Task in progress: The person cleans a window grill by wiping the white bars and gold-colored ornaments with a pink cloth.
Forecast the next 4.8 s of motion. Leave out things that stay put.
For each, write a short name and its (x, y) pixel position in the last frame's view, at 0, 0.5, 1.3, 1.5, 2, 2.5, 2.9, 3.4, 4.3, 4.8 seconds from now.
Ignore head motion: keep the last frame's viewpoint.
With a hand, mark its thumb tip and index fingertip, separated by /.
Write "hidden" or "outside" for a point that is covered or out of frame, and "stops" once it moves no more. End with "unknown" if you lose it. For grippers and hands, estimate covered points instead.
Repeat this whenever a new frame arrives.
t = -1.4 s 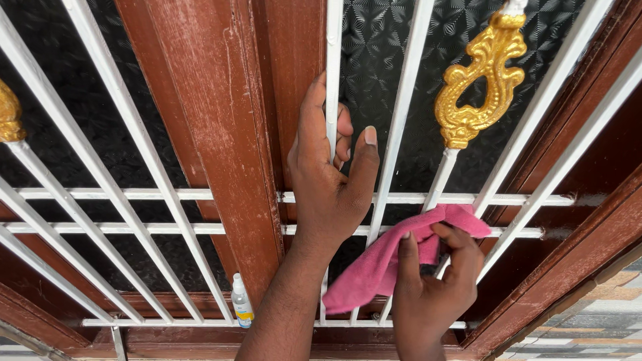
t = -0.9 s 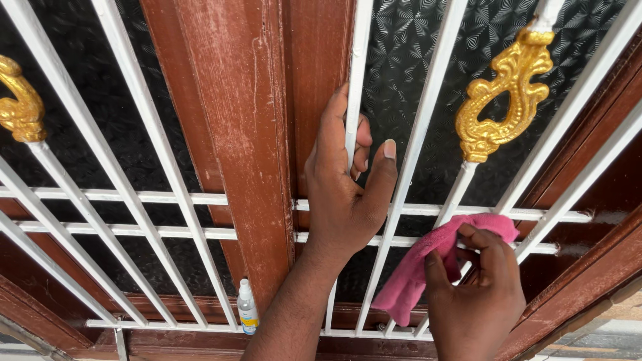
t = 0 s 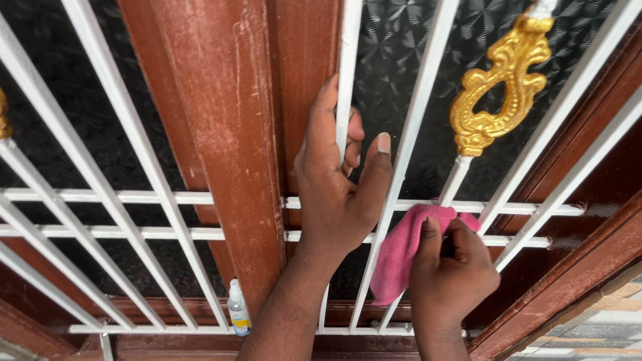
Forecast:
pink cloth: (409, 244) (407, 253) (414, 262) (423, 267) (433, 214) (433, 210) (428, 285) (394, 271) (374, 324) (426, 263)
right hand: (431, 217)/(439, 222) (427, 225)/(425, 223) (425, 247)/(444, 223) (442, 256)/(455, 240) (443, 186)/(459, 184) (448, 198)/(459, 188) (416, 279)/(431, 269) (417, 246)/(419, 256) (393, 324)/(399, 326) (419, 276)/(426, 258)

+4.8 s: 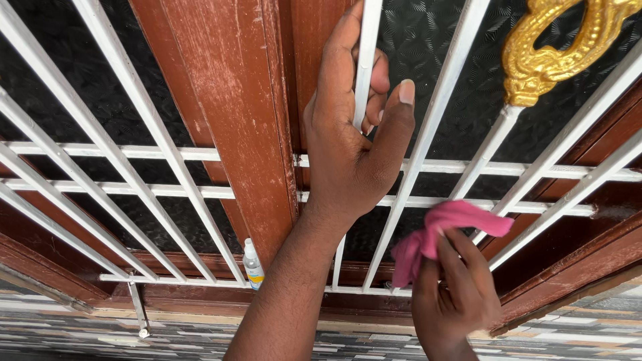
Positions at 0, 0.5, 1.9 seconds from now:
pink cloth: (441, 231) (403, 211) (434, 228)
right hand: (433, 244)/(443, 226) (413, 211)/(410, 193) (441, 225)/(461, 211)

